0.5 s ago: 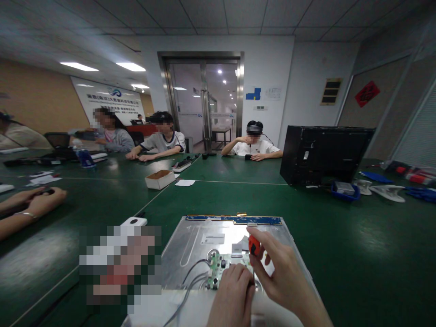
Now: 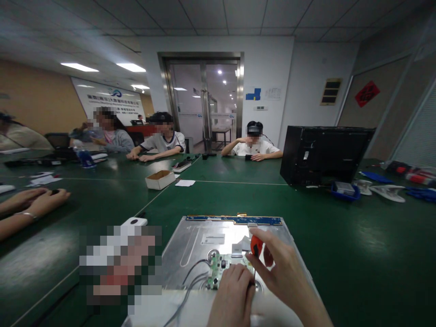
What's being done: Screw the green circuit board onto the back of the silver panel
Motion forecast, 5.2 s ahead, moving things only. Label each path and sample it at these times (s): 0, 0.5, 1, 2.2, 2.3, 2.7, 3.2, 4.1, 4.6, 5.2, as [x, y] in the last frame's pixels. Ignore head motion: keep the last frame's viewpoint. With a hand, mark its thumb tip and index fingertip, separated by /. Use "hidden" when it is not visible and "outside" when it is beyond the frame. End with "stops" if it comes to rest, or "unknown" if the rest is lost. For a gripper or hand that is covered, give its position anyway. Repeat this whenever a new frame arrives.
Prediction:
right hand: [253, 255]/[249, 234] [257, 255]/[252, 232] [257, 256]/[251, 232] [257, 255]/[252, 236] [255, 255]/[251, 238] [257, 256]/[250, 233] [253, 250]/[254, 234] [254, 251]/[252, 234] [260, 249]/[253, 227] [254, 251]/[252, 230]

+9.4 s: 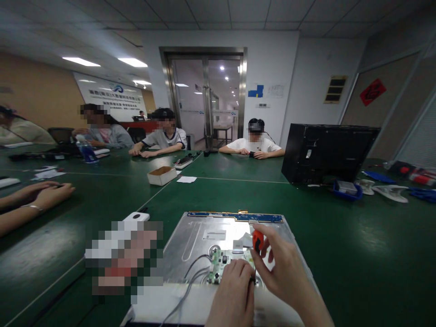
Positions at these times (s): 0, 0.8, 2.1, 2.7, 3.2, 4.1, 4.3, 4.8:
right hand: [257, 252]/[252, 229] [254, 254]/[250, 229] [254, 256]/[251, 252] [258, 252]/[251, 230] [253, 253]/[250, 236] [255, 252]/[247, 233] [258, 256]/[245, 229] [254, 253]/[249, 237]

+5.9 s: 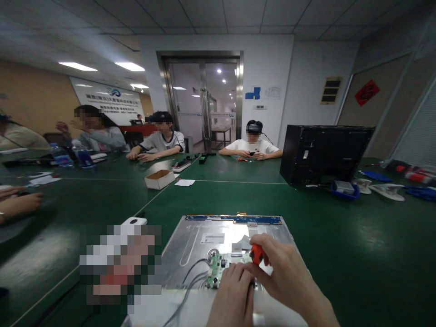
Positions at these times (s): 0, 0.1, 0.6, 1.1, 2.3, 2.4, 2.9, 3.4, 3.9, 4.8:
right hand: [250, 262]/[249, 250] [251, 263]/[249, 248] [256, 258]/[248, 239] [257, 262]/[248, 242] [259, 253]/[251, 232] [257, 251]/[252, 234] [259, 259]/[246, 230] [253, 258]/[247, 239] [258, 257]/[247, 233] [259, 255]/[247, 234]

